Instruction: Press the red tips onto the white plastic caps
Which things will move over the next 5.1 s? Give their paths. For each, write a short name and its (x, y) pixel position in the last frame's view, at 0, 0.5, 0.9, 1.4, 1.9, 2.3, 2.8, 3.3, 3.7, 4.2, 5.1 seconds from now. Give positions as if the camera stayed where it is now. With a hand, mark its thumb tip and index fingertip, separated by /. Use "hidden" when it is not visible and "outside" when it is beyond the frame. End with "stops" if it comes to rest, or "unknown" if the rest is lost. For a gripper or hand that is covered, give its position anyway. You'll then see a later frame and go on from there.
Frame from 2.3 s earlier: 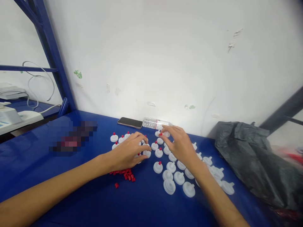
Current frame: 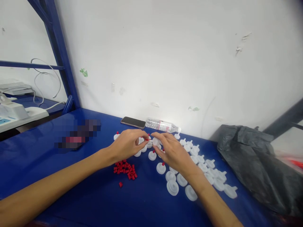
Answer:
white plastic cap: (156, 141) (155, 142) (151, 142) (149, 142) (173, 137) (163, 146) stops
small red tip: (149, 138) (150, 138) (149, 138) (146, 141) (168, 135) (164, 142) stops
white plastic cap: hidden hidden hidden hidden hidden hidden (170, 145) (172, 140) (163, 137) (155, 142) (154, 142)
small red tip: hidden hidden hidden hidden hidden hidden hidden hidden (145, 143) (149, 138) (150, 138)
left hand: (146, 141)/(148, 141) (149, 141)/(150, 141) (148, 139)/(147, 144) (146, 141)/(142, 151) (146, 141)/(140, 148) (147, 144)/(142, 150) (136, 169)/(138, 170) (138, 173)/(138, 178) (146, 144)/(144, 146) (152, 136)/(149, 139) (149, 139)/(148, 146)
right hand: (156, 145)/(151, 135) (153, 147)/(152, 138) (153, 147)/(151, 150) (154, 149)/(150, 151) (169, 135)/(167, 133) (162, 143)/(162, 145) (170, 141)/(172, 143) (171, 140)/(172, 138) (161, 139)/(160, 132) (155, 145)/(151, 138) (154, 147)/(151, 137)

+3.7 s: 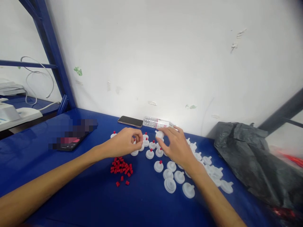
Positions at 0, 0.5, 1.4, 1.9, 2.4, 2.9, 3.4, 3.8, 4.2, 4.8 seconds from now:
white plastic cap: (160, 136) (152, 141) (151, 140) (171, 138) (165, 144) stops
small red tip: (142, 142) (145, 136) (146, 137) (166, 135) (164, 141) stops
white plastic cap: (167, 151) (167, 151) (167, 151) (167, 151) (167, 151) (167, 151) (167, 151) (167, 151) (156, 144) (153, 143)
left hand: (142, 143)/(141, 145) (148, 135)/(146, 137) (146, 138)/(145, 144) (134, 173)/(134, 169) (134, 173)/(134, 174) (134, 170)/(135, 172) (148, 142)/(147, 143) (148, 144)/(149, 145) (147, 142)/(150, 139) (149, 141)/(150, 141)
right hand: (158, 137)/(157, 130) (152, 144)/(148, 137) (150, 145)/(148, 136) (165, 137)/(167, 137) (167, 135)/(168, 137) (166, 153)/(166, 150) (167, 138)/(168, 140) (165, 152)/(166, 152) (154, 146)/(152, 143) (153, 146)/(155, 132)

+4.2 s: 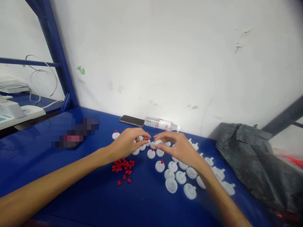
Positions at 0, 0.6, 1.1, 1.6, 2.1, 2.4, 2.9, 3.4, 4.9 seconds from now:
white plastic cap: (158, 144) (155, 142) (155, 140) (154, 136) (153, 140) (155, 143) (169, 145) (167, 150) (167, 150)
small red tip: (150, 139) (151, 140) (150, 138) (148, 136) (147, 139) (149, 140) (168, 141) (169, 146) (169, 146)
white plastic cap: (176, 134) (176, 134) (176, 134) (176, 134) (176, 134) (176, 134) (176, 135) (176, 135) (155, 139)
left hand: (149, 141)/(151, 139) (150, 140)/(152, 140) (150, 138)/(151, 138) (148, 138)/(148, 140) (148, 138)/(143, 147) (149, 143)/(144, 148) (139, 160)/(133, 161) (132, 165)/(132, 165) (147, 139)/(149, 136)
right hand: (156, 145)/(154, 142) (155, 145)/(157, 131) (156, 138)/(156, 133) (152, 139)/(153, 132) (151, 145)/(152, 138) (153, 146)/(150, 142) (167, 142)/(169, 143) (175, 137)/(177, 140) (154, 144)/(151, 130)

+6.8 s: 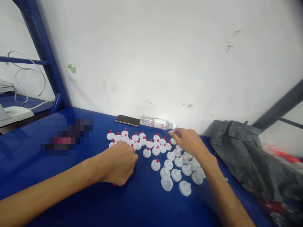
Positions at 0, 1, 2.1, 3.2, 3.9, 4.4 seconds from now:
white plastic cap: (172, 134) (169, 131) (146, 141) (149, 147) (149, 150) (149, 150)
small red tip: hidden hidden (142, 139) (149, 146) stops
right hand: (171, 134)/(174, 138) (168, 133)/(168, 129) (147, 146)/(144, 135) (150, 146)/(150, 142) (170, 134)/(168, 134) (170, 131)/(170, 129)

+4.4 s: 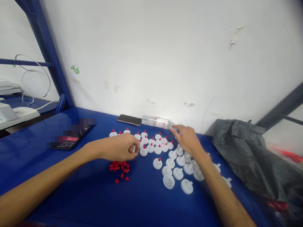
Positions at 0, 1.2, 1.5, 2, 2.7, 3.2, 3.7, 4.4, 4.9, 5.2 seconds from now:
white plastic cap: (174, 129) (146, 139) (145, 139) (176, 127) (168, 137) stops
small red tip: hidden (143, 135) (143, 135) (175, 121) (170, 133) stops
white plastic cap: hidden (177, 137) (177, 137) (177, 137) (177, 137) (175, 129) (152, 138) (152, 137) (146, 140) (154, 137)
left hand: (135, 153)/(135, 157) (143, 134)/(144, 139) (142, 136)/(143, 140) (131, 162)/(133, 165) (140, 160)/(139, 162) (147, 135)/(146, 137) (149, 139)/(148, 140) (147, 135)/(147, 137) (144, 137)/(140, 148) (147, 138)/(142, 150)
right hand: (172, 130)/(171, 128) (152, 141)/(149, 145) (156, 143)/(144, 146) (175, 127)/(170, 124) (177, 129)/(176, 133) (174, 131)/(171, 126) (153, 142)/(147, 134) (151, 142)/(147, 134) (152, 145)/(145, 150) (158, 138)/(150, 134)

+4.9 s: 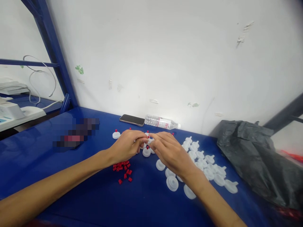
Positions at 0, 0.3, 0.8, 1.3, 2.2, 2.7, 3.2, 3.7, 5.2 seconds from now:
white plastic cap: (150, 141) (158, 138) (178, 137) (176, 143) (176, 143) (176, 143) (176, 143) hidden hidden
small red tip: (148, 137) (154, 136) (177, 134) (178, 139) (178, 139) (178, 139) (178, 139) hidden hidden
white plastic cap: (188, 141) (188, 141) hidden hidden hidden (189, 140) (187, 128) (157, 139) (152, 138)
small red tip: hidden hidden hidden hidden (149, 153) (150, 139) (149, 136) (150, 137) (148, 134)
left hand: (147, 137)/(144, 149) (150, 139)/(146, 151) (132, 175)/(135, 175) (131, 166)/(135, 169) (152, 154)/(147, 157) (151, 141)/(150, 142) (148, 139)/(149, 139) (148, 139)/(151, 138) (147, 138)/(147, 146)
right hand: (156, 146)/(149, 151) (162, 139)/(154, 135) (179, 135)/(180, 135) (188, 131)/(188, 134) (185, 141)/(188, 136) (190, 137)/(188, 138) (186, 132)/(185, 125) (157, 144)/(152, 132) (161, 141)/(148, 136)

